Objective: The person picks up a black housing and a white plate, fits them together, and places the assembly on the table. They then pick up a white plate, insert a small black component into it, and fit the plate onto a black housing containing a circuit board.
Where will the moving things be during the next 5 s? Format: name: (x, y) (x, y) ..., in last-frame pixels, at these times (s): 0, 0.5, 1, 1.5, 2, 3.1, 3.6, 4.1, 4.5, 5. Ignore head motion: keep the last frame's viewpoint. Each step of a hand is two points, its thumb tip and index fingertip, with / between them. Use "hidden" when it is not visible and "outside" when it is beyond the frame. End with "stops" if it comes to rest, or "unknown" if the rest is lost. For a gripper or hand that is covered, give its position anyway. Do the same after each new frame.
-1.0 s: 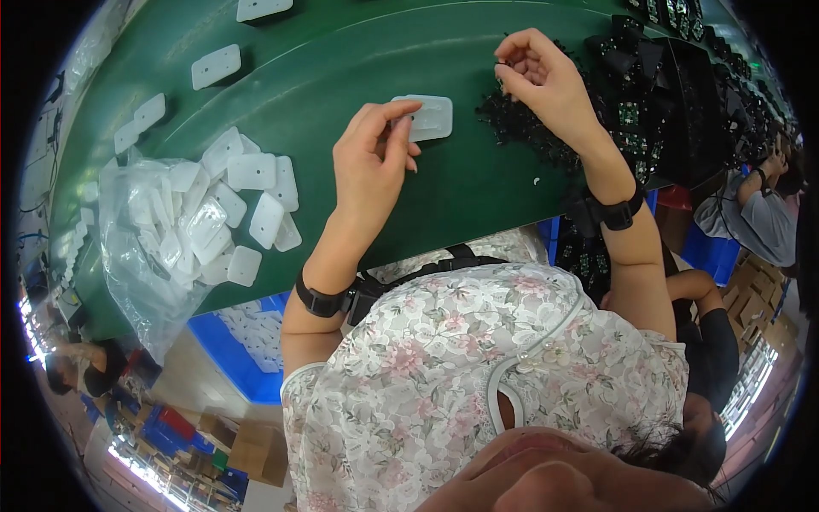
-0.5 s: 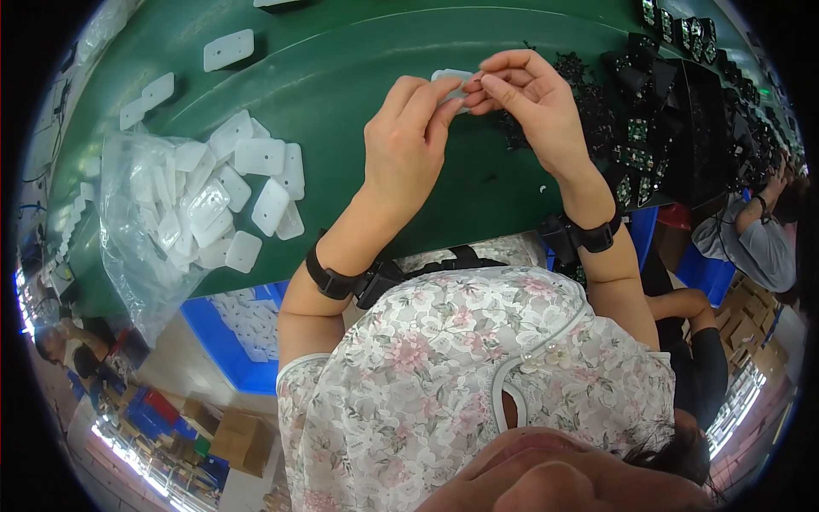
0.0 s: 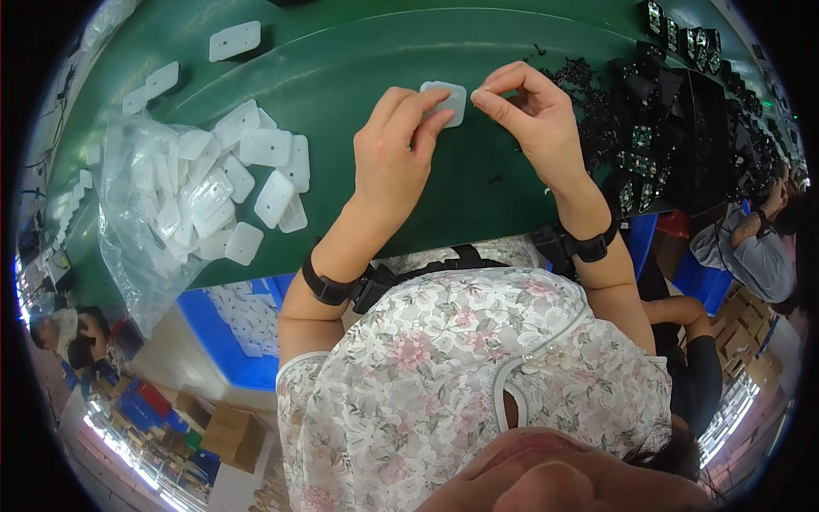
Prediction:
white plastic plate: (439, 104) (435, 110) (440, 124) (448, 107) (441, 116) (351, 104) (405, 98) (405, 114) (412, 99) (422, 80)
small black component: (469, 93) (449, 107) (451, 118) (441, 117) (438, 123) hidden (411, 95) (415, 88) (418, 82) (423, 74)
black housing with circuit board: hidden hidden hidden hidden hidden (682, 91) (494, 51) (411, 95) (404, 99) (414, 50)
left hand: (441, 111)/(442, 98) (441, 110)/(441, 105) (438, 123)/(443, 113) (434, 124)/(439, 118) (433, 124)/(432, 124) (349, 95)/(320, 74) (381, 121)/(381, 78) (362, 125)/(382, 81) (368, 138)/(390, 95) (404, 100)/(404, 86)
right hand: (482, 96)/(482, 88) (462, 107)/(460, 101) (477, 120)/(473, 110) (459, 121)/(468, 119) (465, 119)/(480, 95) (680, 88)/(697, 78) (505, 57)/(508, 22) (438, 105)/(414, 77) (435, 110)/(408, 88) (422, 79)/(407, 33)

